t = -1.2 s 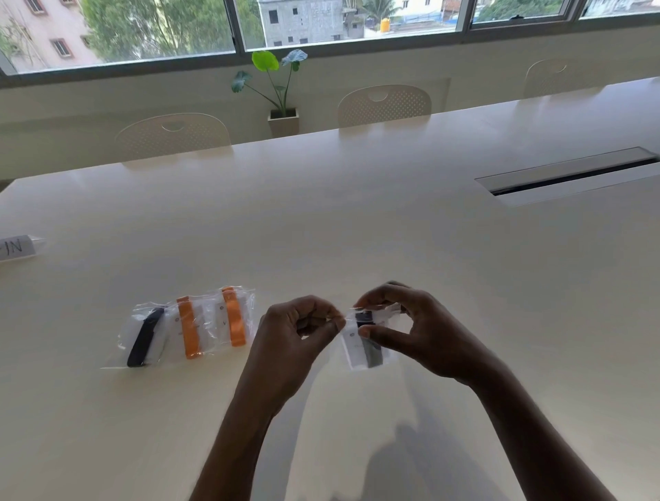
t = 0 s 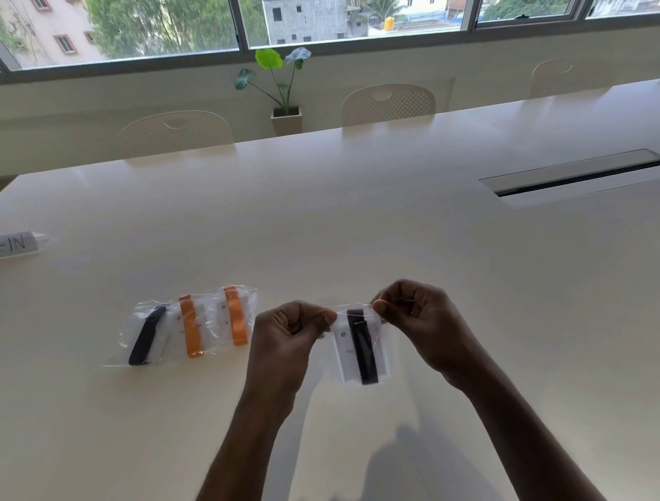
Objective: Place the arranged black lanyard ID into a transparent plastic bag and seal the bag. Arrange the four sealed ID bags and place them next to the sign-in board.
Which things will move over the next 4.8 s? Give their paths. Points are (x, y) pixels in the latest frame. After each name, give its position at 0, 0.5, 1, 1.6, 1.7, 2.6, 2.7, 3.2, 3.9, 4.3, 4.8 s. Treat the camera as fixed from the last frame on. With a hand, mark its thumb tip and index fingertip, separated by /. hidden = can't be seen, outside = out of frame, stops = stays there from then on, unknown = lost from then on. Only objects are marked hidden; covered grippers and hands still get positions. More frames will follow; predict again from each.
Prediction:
clear bag with black lanyard ID: (361, 345) (325, 333) (282, 312) (266, 311) (266, 310) (269, 309) (268, 310) (264, 310) (235, 309) (225, 318) (229, 318)
clear bag with black lanyard ID: (146, 335) (146, 335) (146, 335) (146, 335) (146, 335) (146, 335) (151, 332) (155, 334) (158, 337) (161, 332) (171, 333)
clear bag with orange lanyard ID: (235, 315) (235, 315) (235, 315) (235, 315) (235, 315) (235, 315) (235, 315) (213, 316) (187, 321) (180, 327) (188, 328)
left hand: (329, 320)/(333, 317) (288, 309)/(290, 307) (253, 281)/(250, 280) (245, 282)/(234, 272) (248, 288)/(237, 273) (173, 323)/(166, 312) (145, 324)/(135, 318) (143, 324)/(127, 347) (163, 324)/(155, 342) (175, 324)/(164, 323) (177, 335)/(178, 330)
right hand: (376, 305)/(379, 313) (342, 316)/(343, 310) (297, 302)/(302, 299) (283, 302)/(285, 300) (286, 303)/(288, 299) (276, 296)/(293, 285) (273, 296)/(293, 287) (260, 299)/(280, 308) (225, 301)/(242, 302) (212, 321)/(232, 316) (211, 318)/(225, 314)

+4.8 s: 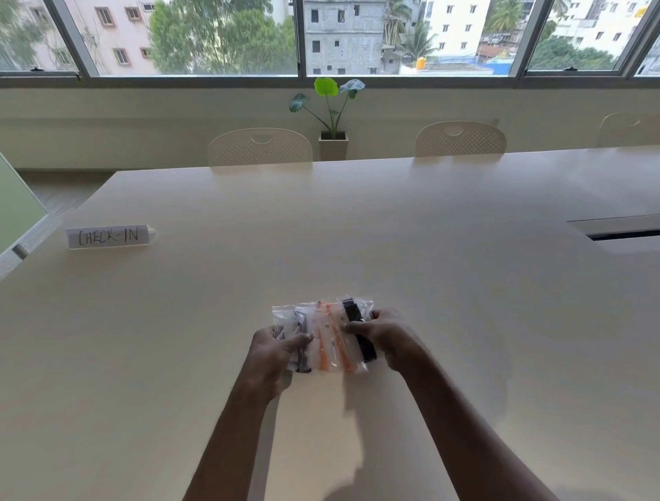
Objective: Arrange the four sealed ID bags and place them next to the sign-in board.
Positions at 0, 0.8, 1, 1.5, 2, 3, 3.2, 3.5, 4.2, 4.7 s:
clear bag with black lanyard ID: (357, 331) (353, 341) (343, 348) (300, 372) (276, 406) (113, 284) (111, 268) (107, 260) (127, 264) (134, 263)
clear bag with black lanyard ID: (297, 338) (284, 346) (267, 352) (217, 384) (180, 430) (45, 297) (55, 278) (56, 270) (46, 280) (42, 284)
clear bag with orange lanyard ID: (322, 337) (307, 347) (290, 354) (240, 387) (207, 431) (65, 291) (72, 274) (70, 269) (67, 275) (58, 272)
clear bag with orange lanyard ID: (339, 336) (327, 347) (312, 355) (258, 390) (231, 434) (78, 289) (84, 272) (83, 265) (93, 275) (95, 274)
left hand: (309, 341)/(307, 336) (295, 352)/(297, 337) (276, 361)/(278, 344) (234, 399)/(236, 366) (201, 449)/(198, 407) (40, 296)/(57, 288) (53, 281)/(56, 276) (58, 275)/(55, 275) (51, 278)/(36, 280) (77, 284)/(88, 263)
right hand: (342, 328)/(349, 326) (333, 340)/(338, 336) (317, 348)/(328, 340) (280, 374)/(280, 362) (247, 410)/(247, 399) (85, 290)/(103, 283) (87, 275)/(102, 272) (87, 268)/(101, 267) (106, 273)/(140, 262) (116, 273)/(157, 256)

